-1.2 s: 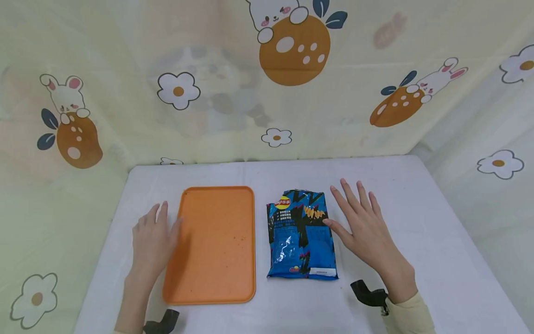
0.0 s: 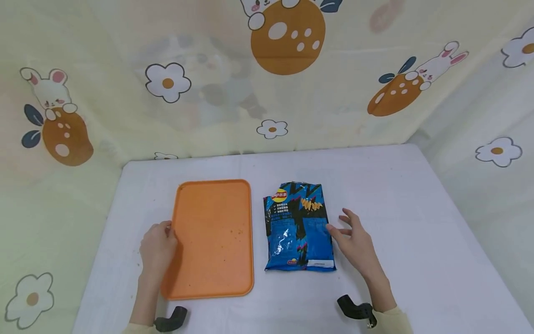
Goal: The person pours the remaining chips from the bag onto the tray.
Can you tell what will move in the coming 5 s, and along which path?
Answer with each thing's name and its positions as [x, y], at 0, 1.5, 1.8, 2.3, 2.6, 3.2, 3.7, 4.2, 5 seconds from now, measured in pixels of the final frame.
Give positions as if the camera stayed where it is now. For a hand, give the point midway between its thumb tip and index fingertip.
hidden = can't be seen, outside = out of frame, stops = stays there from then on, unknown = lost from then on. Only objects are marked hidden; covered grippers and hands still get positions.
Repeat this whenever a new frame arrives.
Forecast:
blue chip bag: [299, 227] [302, 222] [298, 220] [297, 210] [294, 208] [284, 201] [266, 191] [239, 203] [233, 212]
right hand: [341, 214] [333, 229] [328, 228] [329, 220] [320, 223] [311, 219] [297, 212] [276, 215] [267, 215]

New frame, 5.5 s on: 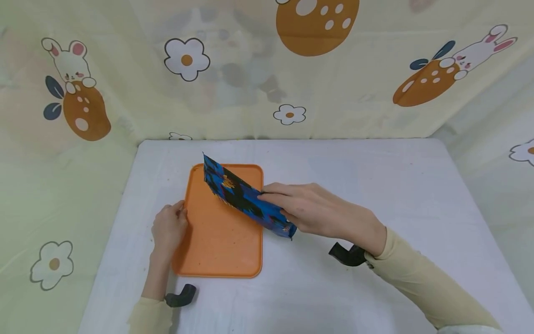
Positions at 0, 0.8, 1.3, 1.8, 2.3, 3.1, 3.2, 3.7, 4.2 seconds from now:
blue chip bag: [246, 199] [253, 203] [254, 200] [253, 197] [255, 200] [257, 197] [258, 199] [262, 192] [266, 186]
right hand: [279, 204] [283, 205] [286, 203] [287, 203] [288, 204] [289, 204] [290, 205] [297, 200] [302, 204]

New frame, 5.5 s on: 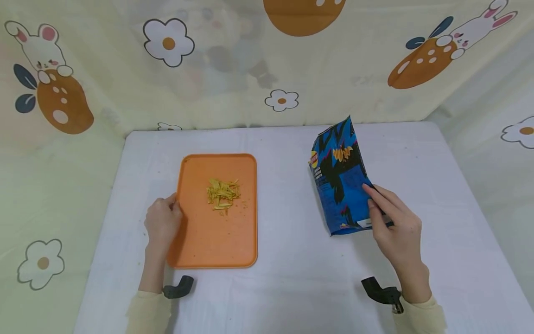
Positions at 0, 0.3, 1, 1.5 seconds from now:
blue chip bag: [343, 180] [342, 179] [312, 191] [299, 201]
right hand: [373, 195] [369, 195] [311, 216] [293, 232]

